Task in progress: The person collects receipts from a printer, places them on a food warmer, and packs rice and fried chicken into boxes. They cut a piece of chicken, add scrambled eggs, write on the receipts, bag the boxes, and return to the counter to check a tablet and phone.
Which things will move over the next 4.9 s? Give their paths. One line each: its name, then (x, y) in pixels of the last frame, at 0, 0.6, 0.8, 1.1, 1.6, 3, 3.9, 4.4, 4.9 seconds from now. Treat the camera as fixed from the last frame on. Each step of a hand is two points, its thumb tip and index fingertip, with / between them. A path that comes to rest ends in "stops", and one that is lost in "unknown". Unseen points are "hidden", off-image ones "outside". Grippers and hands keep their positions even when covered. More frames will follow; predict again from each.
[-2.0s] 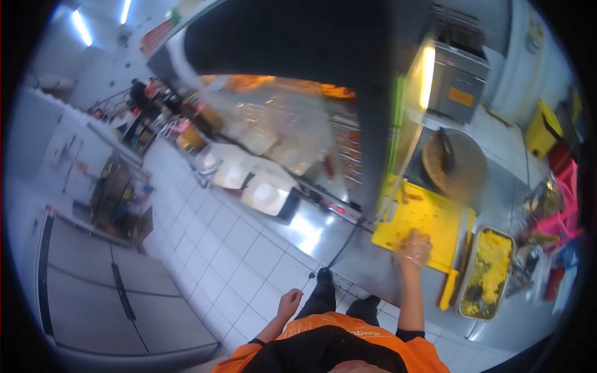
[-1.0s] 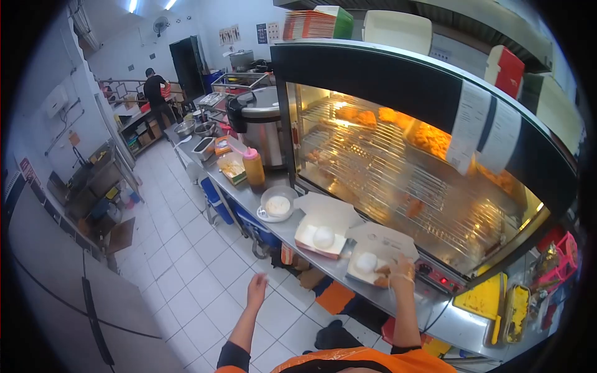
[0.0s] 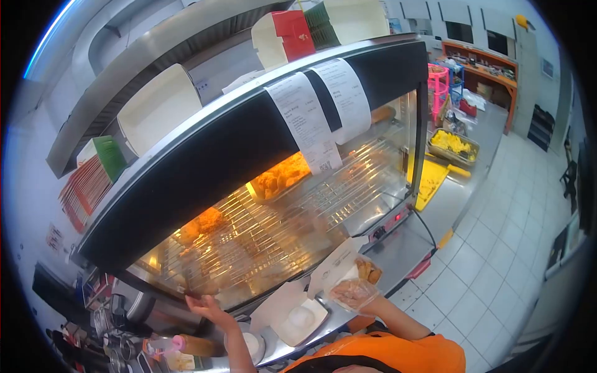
brown fried chicken piece: hidden hidden hidden hidden (205, 293) hidden (405, 109) stops
sliding glass warmer door: (244, 247) (313, 214) (313, 214) (313, 214) (313, 214) (325, 211) hidden hidden hidden
left hand: (206, 295)/(188, 293) (268, 362)/(269, 366) outside outside outside (298, 270)/(281, 272) (421, 277)/(414, 272) (431, 291)/(425, 290) (441, 312)/(436, 313)
right hand: (337, 296)/(333, 290) (246, 324)/(236, 316) (228, 306)/(222, 295) (220, 273)/(224, 263) (225, 275)/(232, 264) (395, 137)/(398, 137) (379, 122)/(378, 120) (378, 127)/(378, 125) (380, 135)/(378, 134)

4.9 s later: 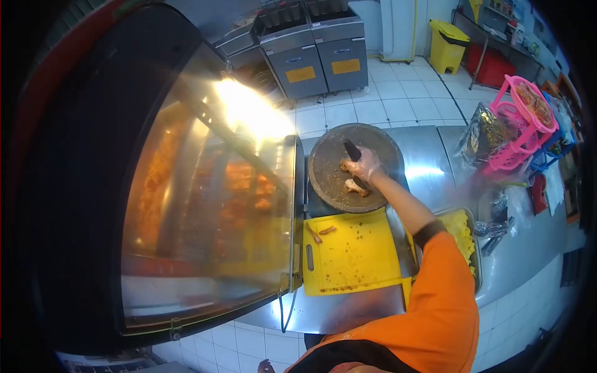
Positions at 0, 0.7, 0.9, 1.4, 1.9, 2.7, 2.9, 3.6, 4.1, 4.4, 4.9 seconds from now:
brown fried chicken piece: (356, 186) (356, 186) (356, 186) (362, 177) (363, 179) (187, 365) (151, 314) (160, 293) (167, 292) stops
black stone pestle: (355, 160) (335, 139) (325, 163) (335, 174) (335, 174) hidden hidden hidden hidden hidden hidden
left hand: (268, 361)/(266, 357) (280, 350)/(279, 345) (283, 352)/(281, 348) (293, 357)/(292, 352) (290, 355)/(288, 350) outside outside (157, 312)/(153, 306) (177, 289)/(168, 274) (176, 287)/(168, 272) (161, 279)/(158, 269)
right hand: (347, 157)/(351, 149) (331, 142)/(334, 137) (321, 167)/(327, 160) (354, 181)/(345, 163) (364, 179)/(357, 157) (200, 338)/(196, 334) (154, 289)/(154, 288) (161, 280)/(158, 271) (167, 273)/(165, 268) (165, 287)/(167, 283) (179, 272)/(186, 271)

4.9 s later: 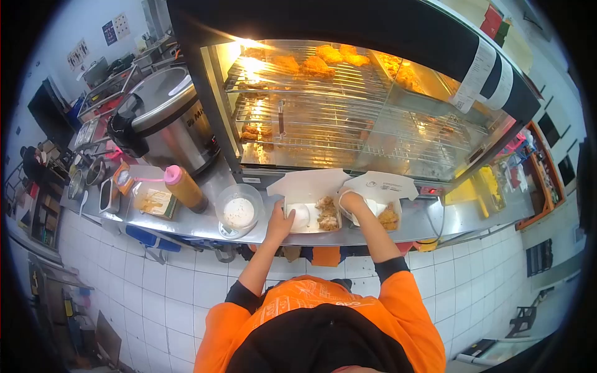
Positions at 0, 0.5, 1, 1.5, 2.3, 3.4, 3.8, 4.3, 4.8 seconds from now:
dark blue takeaway box: (378, 205) (378, 205) (378, 205) (378, 205) (378, 205) (378, 205) (375, 209) (378, 232) (438, 325)
red takeaway box: (312, 209) (310, 215) (308, 218) (308, 218) (309, 216) (349, 212) (349, 212) (306, 219) (321, 221)
golden fried chicken piece: (388, 217) (388, 217) (388, 217) (388, 217) (388, 217) (388, 217) (388, 217) (390, 240) (441, 333)
brown fried chicken piece: (326, 214) (326, 214) (326, 214) (326, 214) (326, 214) (326, 214) (326, 214) (324, 219) (343, 227)
sliding glass warmer door: (345, 117) (345, 117) (343, 118) (303, 111) (300, 105) stops
long paper receipt: (475, 75) (475, 75) (475, 75) (475, 75) (475, 75) (497, 69) (336, 153) (287, 216) (277, 214)
short paper receipt: (500, 86) (500, 86) (500, 86) (500, 86) (500, 86) (509, 77) (349, 149) (291, 212) (277, 212)
left hand: (295, 211)/(282, 198) (282, 214)/(277, 203) (291, 140)/(297, 126) (258, 142)/(257, 128) (304, 241)/(289, 215) (504, 84)/(516, 65) (330, 156)/(335, 137) (279, 223)/(273, 211) (301, 227)/(293, 216)
right hand: (336, 195)/(340, 196) (336, 207)/(337, 207) (336, 211)/(337, 212) (334, 213)/(337, 215) (342, 210)/(346, 208) (462, 165)/(465, 160) (391, 206)/(389, 205) (401, 239)/(401, 234) (449, 330)/(449, 328)

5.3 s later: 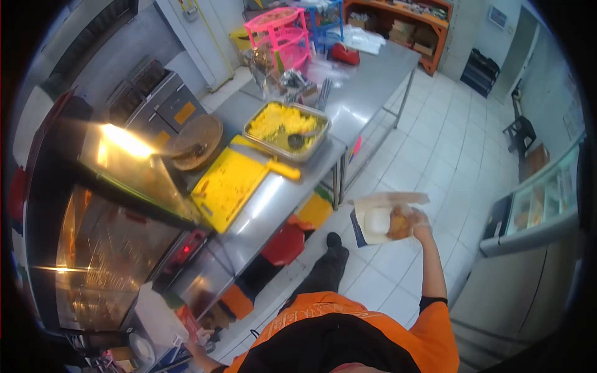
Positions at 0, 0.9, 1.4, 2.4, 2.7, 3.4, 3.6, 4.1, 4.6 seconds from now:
dark blue takeaway box: (384, 221) (378, 77) (373, 60) stops
red takeaway box: (171, 322) (347, 86) (347, 80) stops
golden fried chicken piece: (399, 224) (386, 70) (382, 62) stops
brown fried chicken piece: (224, 246) (355, 81) stops
long paper receipt: (174, 350) (335, 105) (278, 176) (297, 171) (298, 170) (296, 171) (292, 179) (261, 194) (318, 166)
short paper receipt: (191, 270) (334, 97) (276, 159) (289, 164) (290, 163) (288, 164) (284, 171) (252, 181) (309, 156)
dark measuring scoop: (299, 140) (299, 140) (296, 138) (266, 122) (272, 127) (281, 123) (296, 100) (378, 69) (274, 115)
scrambled egg portion: hidden hidden hidden hidden hidden (279, 119) (295, 94) (375, 69) hidden
left hand: (203, 335)/(196, 325) (336, 96)/(331, 95) (289, 163)/(281, 165) (295, 159)/(288, 161) (296, 158)/(288, 161) (295, 157)/(288, 160) (293, 159)/(285, 163) (265, 170)/(259, 173) (312, 137)/(305, 141)
right hand: (408, 215)/(409, 208) (388, 66)/(387, 64) (307, 103)/(299, 103) (268, 119)/(258, 117) (273, 131)/(266, 124) (278, 117)/(271, 117) (299, 89)/(291, 87) (382, 69)/(373, 58) (282, 111)/(271, 98)

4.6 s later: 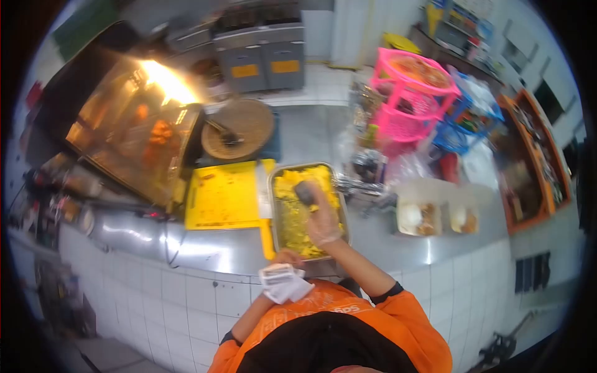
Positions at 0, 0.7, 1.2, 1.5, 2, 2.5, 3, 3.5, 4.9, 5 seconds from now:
long paper receipt: (284, 283) (273, 273) (221, 224) (217, 196) (185, 228) (187, 250) (279, 217) (491, 188) (451, 95) (452, 96)
short paper receipt: (278, 277) (266, 267) (205, 221) (210, 187) (175, 226) (177, 245) (267, 215) (450, 187) (444, 171) (442, 172)
dark measuring scoop: (305, 193) (247, 186) (299, 207) stops
yellow-handled knife: (265, 210) (265, 210) (265, 210) (262, 205) (261, 203) (230, 219) (235, 206) stops
left hand: (298, 267)/(289, 265) (287, 258)/(274, 232) (224, 220)/(225, 207) (214, 190)/(222, 184) (185, 222)/(190, 217) (179, 242)/(189, 245) (260, 221)/(264, 215) (450, 185)/(448, 163) (451, 187)/(431, 150) (450, 189)/(429, 151)
right hand: (306, 207)/(309, 185) (244, 195)/(241, 177) (237, 227)/(235, 207) (253, 250)/(248, 237) (254, 238)/(255, 228) (244, 258)/(248, 249) (278, 235)/(273, 224) (492, 184)/(503, 169) (437, 73)/(435, 70) (441, 70)/(438, 68)

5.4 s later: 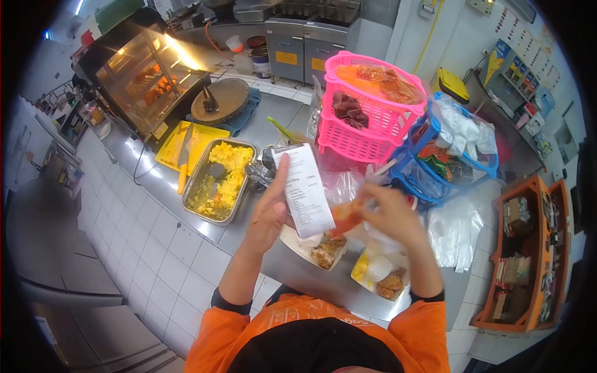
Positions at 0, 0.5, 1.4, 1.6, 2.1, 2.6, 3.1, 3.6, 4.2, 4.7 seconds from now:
long paper receipt: (431, 180) (439, 286) (438, 269) (412, 246) (324, 263) (318, 258) (302, 265) (287, 306) (274, 322) outside
short paper receipt: (304, 190) (308, 195) (312, 201) (312, 201) (312, 201) (312, 201) (312, 201) (312, 201) (312, 201) hidden
orange sauce packet: (344, 217) (303, 245) (303, 245) (303, 245) (303, 245) (303, 245) (303, 245) (303, 245) (303, 245) hidden
dark brown sauce packet: hidden hidden hidden hidden hidden hidden (459, 114) (440, 254) hidden hidden
bunch of white plastic bags: (457, 126) (457, 126) (457, 126) (457, 126) (457, 126) (446, 132) (451, 135) (451, 135) hidden hidden
left hand: (291, 206)/(290, 159) (327, 204)/(335, 186) (448, 246)/(447, 231) (418, 229)/(419, 223) (308, 244)/(326, 246) (307, 241)/(323, 245) (299, 249)/(293, 230) (284, 290)/(274, 271) (280, 315)/(277, 311) outside
right hand: (366, 204)/(368, 195) (445, 258)/(450, 246) (439, 283)/(467, 259) (437, 248)/(438, 240) (478, 172)/(476, 167) (447, 126)/(439, 120) (469, 110)/(469, 110) (450, 240)/(451, 234) (348, 335)/(334, 326) (305, 262)/(303, 262)

